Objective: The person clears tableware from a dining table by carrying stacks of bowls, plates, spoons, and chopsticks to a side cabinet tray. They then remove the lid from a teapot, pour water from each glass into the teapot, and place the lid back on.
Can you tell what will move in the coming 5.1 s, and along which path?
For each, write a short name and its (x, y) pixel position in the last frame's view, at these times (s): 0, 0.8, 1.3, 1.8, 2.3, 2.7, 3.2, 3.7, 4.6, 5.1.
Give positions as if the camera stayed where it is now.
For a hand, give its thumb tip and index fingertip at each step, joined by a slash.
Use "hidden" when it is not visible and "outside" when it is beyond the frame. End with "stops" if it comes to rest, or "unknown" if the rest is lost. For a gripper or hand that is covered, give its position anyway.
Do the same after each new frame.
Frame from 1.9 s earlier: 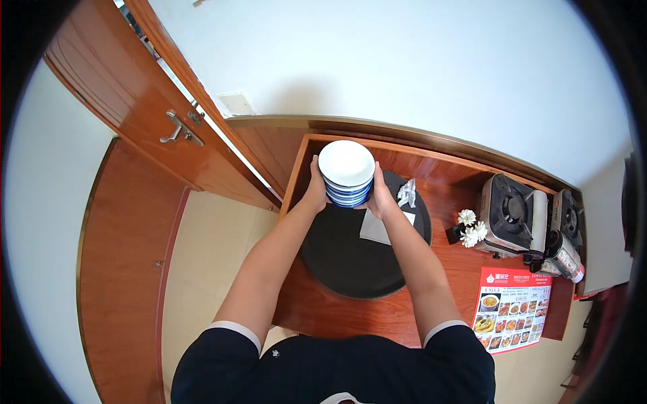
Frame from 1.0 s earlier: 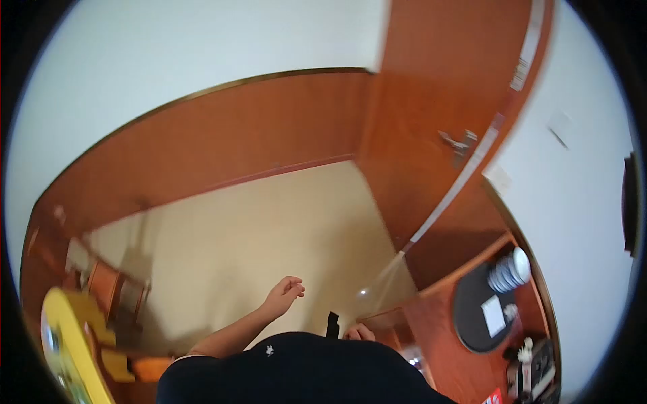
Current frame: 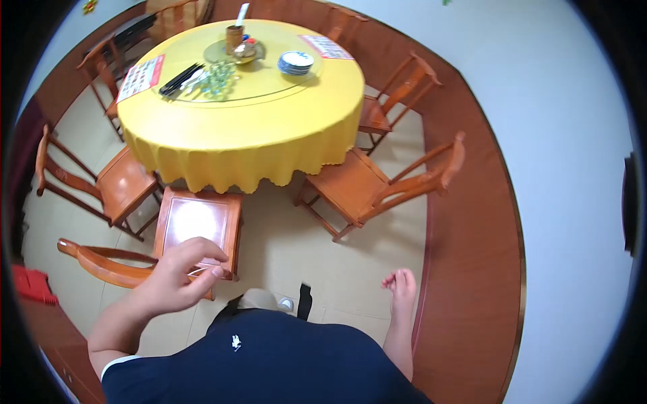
stack of blue floral plates: (296, 64) (296, 64) (296, 61) (295, 63) (289, 83) (296, 225) (286, 349) outside hidden hidden
left hand: (215, 270)/(220, 262) (285, 62)/(284, 67) (285, 58)/(276, 69) (287, 59)/(285, 68) (278, 83)/(273, 91) (299, 244)/(293, 255) (303, 366)/(303, 366) outside unknown
right hand: (399, 271)/(393, 275) (363, 108)/(358, 112) (313, 59)/(312, 64) (304, 57)/(301, 59) (298, 72)/(294, 73) (292, 202)/(282, 204) (267, 343)/(260, 343) outside/(150, 402) unknown

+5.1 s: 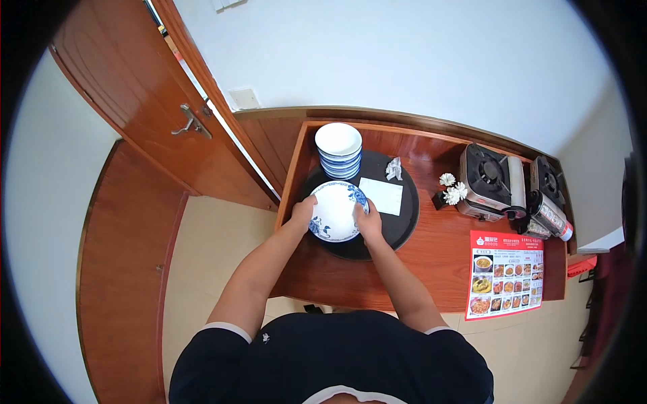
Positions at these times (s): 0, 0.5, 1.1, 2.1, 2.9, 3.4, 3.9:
left hand: (315, 201)/(318, 204) (315, 202)/(305, 200) (276, 305)/(279, 287) outside unknown
right hand: (358, 205)/(363, 201) (357, 204)/(365, 200) (375, 357)/(380, 356) outside outside unknown

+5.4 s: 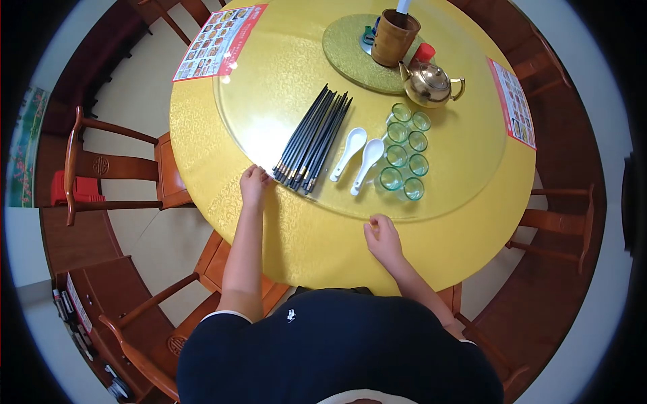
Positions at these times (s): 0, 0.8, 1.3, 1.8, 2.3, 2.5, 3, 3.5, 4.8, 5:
bunch of black chopsticks: (313, 139) (334, 158) (339, 159) (334, 178) (333, 185) (338, 193) (341, 194) (343, 195) outside outside
bunch of white spoons: (359, 158) (382, 161) (379, 201) (408, 277) (429, 295) (436, 303) (449, 306) (449, 301) (260, 388) outside
glass turntable: (364, 91) (377, 96) stops
left hand: (259, 168)/(259, 165) (320, 178)/(303, 163) (347, 188)/(328, 154) (325, 228)/(322, 189) (319, 227)/(325, 192) (323, 234)/(320, 199) (327, 235)/(318, 205) (326, 229)/(321, 211) outside outside
right hand: (366, 227)/(372, 224) (366, 180)/(394, 156) (379, 224)/(404, 197) (401, 291)/(427, 273) (419, 308)/(444, 292) (426, 316)/(450, 299) (437, 318)/(458, 304) (439, 312)/(458, 298) (272, 398)/(255, 388) outside

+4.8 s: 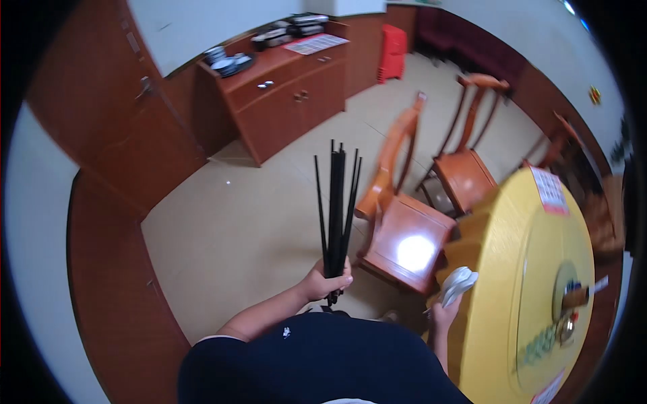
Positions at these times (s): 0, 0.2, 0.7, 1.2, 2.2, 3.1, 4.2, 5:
bunch of black chopsticks: (337, 224) (245, 193) (243, 101) (238, 73) (239, 54) (240, 50) hidden hidden
bunch of white spoons: (457, 286) (374, 249) (357, 81) (301, 62) (249, 52) (247, 49) hidden hidden
left hand: (351, 278)/(343, 277) (278, 238)/(269, 232) (256, 124)/(254, 121) (246, 84)/(244, 85) (247, 61)/(241, 66) (245, 57)/(236, 58) (299, 148)/(302, 152) (361, 284)/(357, 281)
right hand: (437, 300)/(452, 281) (362, 276)/(366, 255) (353, 101)/(351, 90) (298, 69)/(300, 67) (256, 53)/(253, 48) (256, 51)/(251, 46) (243, 180)/(242, 176) (348, 316)/(353, 320)

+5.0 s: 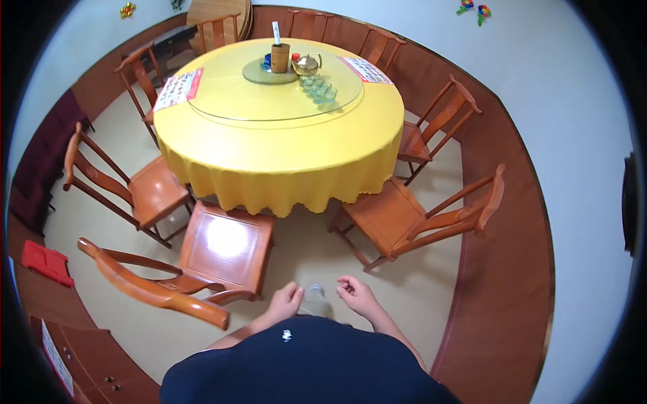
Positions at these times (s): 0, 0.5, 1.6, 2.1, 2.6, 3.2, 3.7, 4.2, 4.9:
golden teapot: (306, 66) (306, 66) (306, 66) (300, 71) (295, 72) (298, 93) stops
golden teapot lid: (306, 61) (306, 61) (306, 61) (306, 61) (296, 65) (298, 81) (297, 73) (310, 63) (357, 83)
small green glass: hidden (328, 97) (328, 97) (328, 97) (328, 97) (328, 97) (245, 99) (251, 92) (286, 80)
left hand: (302, 289)/(299, 294) (315, 184)/(315, 188) (263, 115)/(269, 116) (248, 108)/(249, 111) (248, 107)/(249, 110) (235, 112)/(236, 114) (254, 100)/(239, 100) (259, 94)/(249, 94) (292, 79)/(284, 73)
right hand: (340, 288)/(341, 282) (375, 188)/(373, 187) (333, 70)/(334, 71) (316, 64)/(318, 62) (311, 69)/(312, 68) (317, 86)/(318, 85) (301, 75)/(301, 71) (315, 61)/(313, 61) (363, 83)/(361, 84)

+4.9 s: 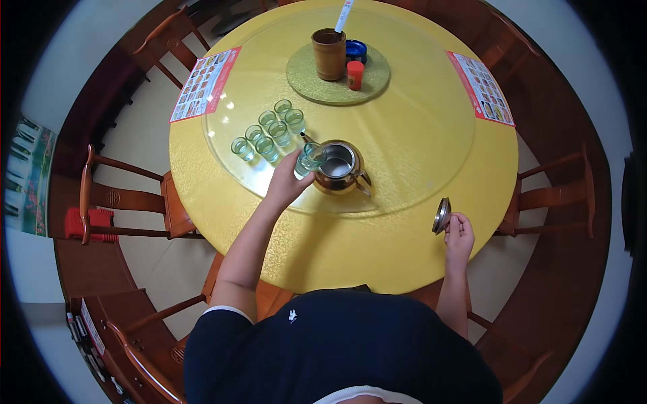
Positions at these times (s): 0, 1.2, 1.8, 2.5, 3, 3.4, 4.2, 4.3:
golden teapot lid: (442, 216) (452, 223) (452, 222) (436, 209) (437, 208) (442, 209) (457, 221) (458, 223)
small green glass: (310, 159) (335, 160) (316, 147) (282, 176) (284, 176) (284, 176) hidden hidden
small green glass: (267, 148) (267, 148) (267, 148) (267, 148) (263, 148) (253, 158) (311, 156) (313, 156)
left hand: (314, 174)/(301, 151) (325, 159)/(333, 151) (312, 157)/(309, 137) (293, 184)/(275, 178) (275, 156)/(257, 148) (266, 164)/(249, 157) (315, 171)/(304, 149) (318, 171)/(307, 150)
right hand: (454, 218)/(450, 215) (463, 224)/(460, 220) (464, 223)/(460, 219) (453, 211)/(449, 208) (454, 212)/(451, 209) (459, 212)/(455, 210) (468, 225)/(465, 221) (469, 226)/(466, 223)

